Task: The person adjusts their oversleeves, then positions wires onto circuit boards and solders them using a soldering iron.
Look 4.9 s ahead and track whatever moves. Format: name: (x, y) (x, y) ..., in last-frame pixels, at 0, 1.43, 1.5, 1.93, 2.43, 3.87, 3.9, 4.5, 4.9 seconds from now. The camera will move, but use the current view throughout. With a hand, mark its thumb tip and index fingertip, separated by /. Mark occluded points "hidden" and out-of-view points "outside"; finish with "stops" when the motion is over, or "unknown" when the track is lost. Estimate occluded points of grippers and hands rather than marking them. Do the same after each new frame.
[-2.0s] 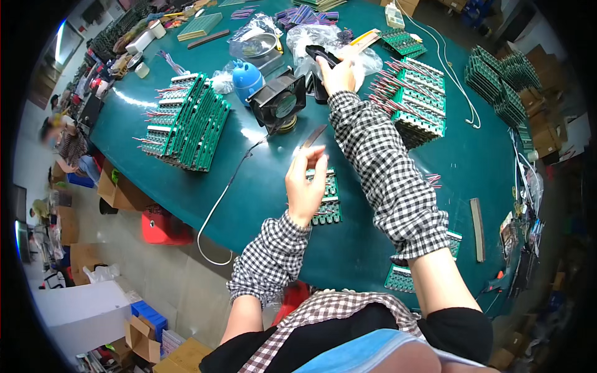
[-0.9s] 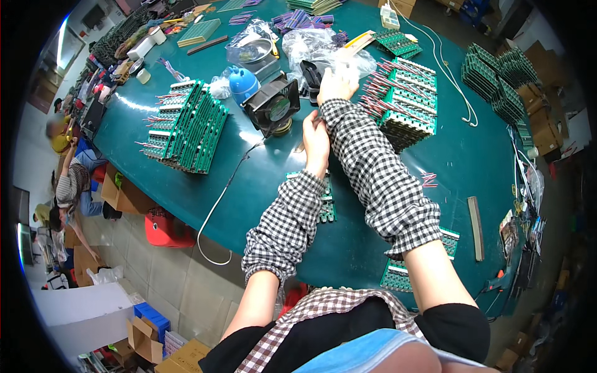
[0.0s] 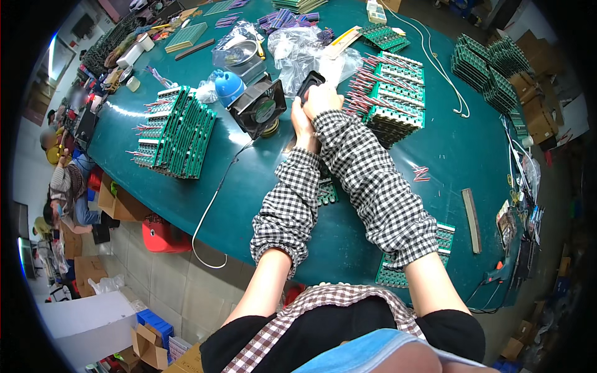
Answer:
small black case: (310, 87) (287, 82) stops
left hand: (297, 94)/(314, 91) (389, 228)/(380, 200) (428, 303)/(455, 283) outside (471, 330)/(496, 306) (504, 153)/(500, 137) (511, 117)/(504, 102) outside outside
right hand: (306, 99)/(312, 95) (307, 1)/outside outside outside unknown

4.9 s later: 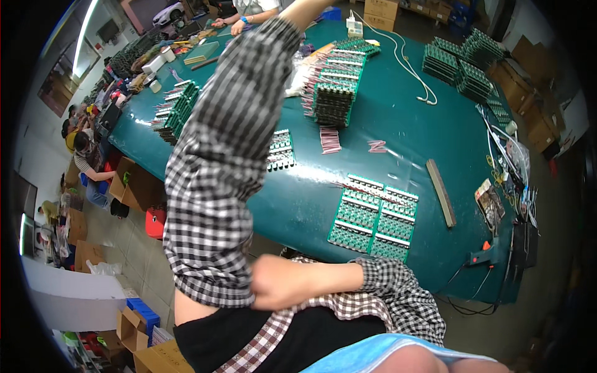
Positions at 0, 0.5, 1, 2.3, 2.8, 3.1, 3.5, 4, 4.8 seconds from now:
teal soldering gun with orange trigger: (486, 255) (486, 255) (486, 255) (486, 255) (486, 255) (486, 255) (493, 252) (497, 260) (503, 270)
left hand: outside (342, 289)/(375, 292) (270, 180)/(383, 208) (214, 151)/(208, 139) (285, 139)/(299, 125) (326, 184)/(332, 164) (339, 196)/(347, 193) (327, 197)/(333, 193) (325, 200)/(328, 197)
right hand: (259, 297)/(255, 289) (333, 256)/(321, 243) (346, 245)/(333, 218) (478, 119)/(459, 172) (471, 185)/(429, 175) (439, 203)/(435, 205) (486, 253)/(489, 265) (492, 251)/(485, 270) (489, 245)/(486, 264)

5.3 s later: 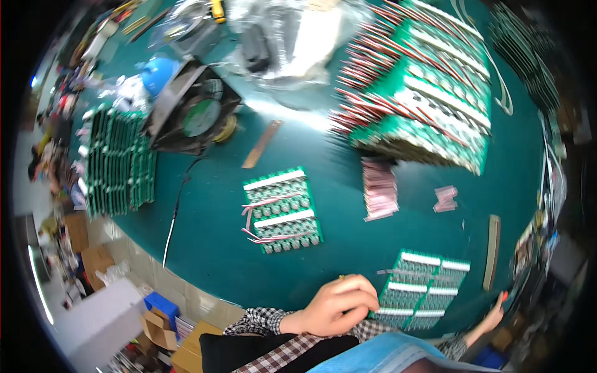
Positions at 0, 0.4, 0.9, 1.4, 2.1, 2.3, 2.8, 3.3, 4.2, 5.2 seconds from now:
teal soldering gun with orange trigger: (510, 298) (513, 323) (502, 321) (501, 312) (508, 324) (505, 322) (511, 318) (509, 315) (501, 314) (507, 310)
left hand: (365, 307)/(374, 308) (362, 290)/(373, 293) (417, 313)/(427, 303) (454, 297)/(461, 285) (435, 290)/(441, 292) (437, 286)/(442, 284) (434, 280)/(440, 275) stops
right hand: (503, 293)/(492, 305) (511, 312)/(512, 311) (500, 319)/(501, 310) (499, 309)/(499, 298) (508, 320)/(508, 312) (506, 318)/(505, 311) (511, 314)/(509, 308) (506, 313)/(515, 310) (501, 321)/(511, 310) (502, 307)/(508, 307)

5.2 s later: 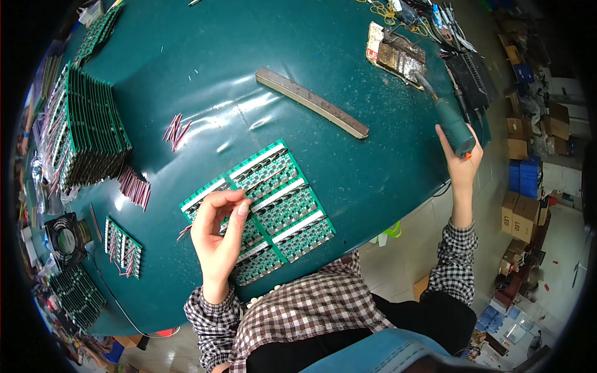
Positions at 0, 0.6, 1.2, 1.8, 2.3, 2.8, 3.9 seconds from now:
teal soldering gun with orange trigger: (453, 126) (461, 135) (444, 132) (452, 127) (449, 125) (474, 134) (374, 170)
right hand: (440, 130)/(451, 122) (458, 139)/(444, 130) (442, 120)/(432, 111) (449, 117)/(440, 113) (445, 116)/(436, 112) (463, 132)/(452, 119) (383, 165)/(353, 177)

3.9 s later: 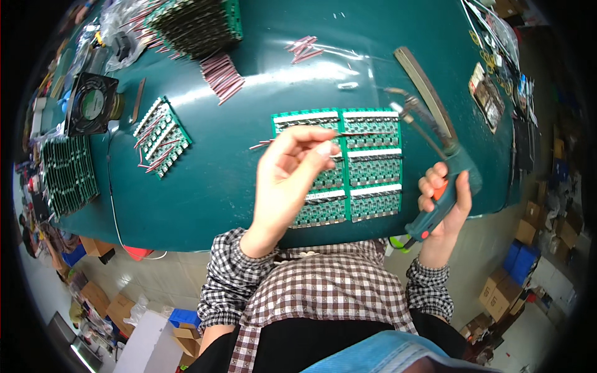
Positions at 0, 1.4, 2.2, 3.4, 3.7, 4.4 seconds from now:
teal soldering gun with orange trigger: (459, 173) (493, 200) (485, 196) (517, 203) (482, 199) (449, 197)
left hand: (327, 148)/(330, 135) (381, 194)/(386, 178) (368, 174)/(370, 160) (362, 171)/(364, 157) (373, 177)/(376, 163) (357, 149)/(363, 143)
right hand: (467, 172)/(441, 171) (493, 201)/(478, 193) (483, 198)/(465, 191) (509, 196)/(505, 188) (484, 202)/(466, 196) (450, 207)/(425, 194)

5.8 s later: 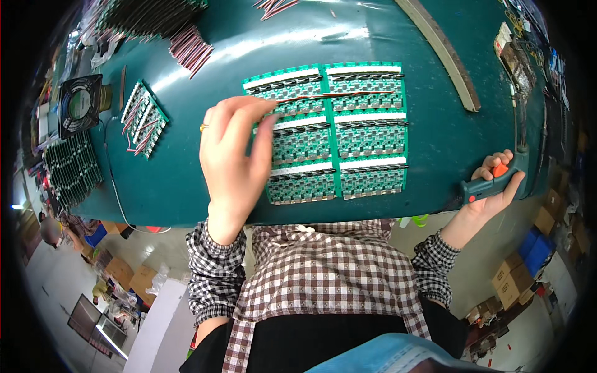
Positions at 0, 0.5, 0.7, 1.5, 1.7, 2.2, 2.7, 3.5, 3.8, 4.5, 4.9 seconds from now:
teal soldering gun with orange trigger: (516, 172) (515, 178) (515, 181) (509, 174) (514, 160) (513, 139) (509, 162) (510, 165) (508, 169) (496, 169) (496, 142)
left hand: (267, 118)/(270, 106) (341, 110)/(355, 100) (338, 111)/(352, 100) (343, 123)/(349, 108) (346, 113)/(352, 98) (350, 116)/(353, 101) (347, 109)/(351, 97) (349, 106)/(353, 100) (337, 116)/(341, 108) (301, 78)/(294, 58) (311, 84)/(307, 75)
right hand: (521, 176)/(508, 156) (518, 189)/(506, 166) (518, 193)/(506, 170) (509, 176)/(499, 159) (515, 174)/(502, 159) (511, 173)/(496, 159) (509, 174)/(497, 157) (511, 169)/(501, 151) (507, 174)/(497, 156) (501, 163)/(487, 151) (500, 143)/(484, 122)

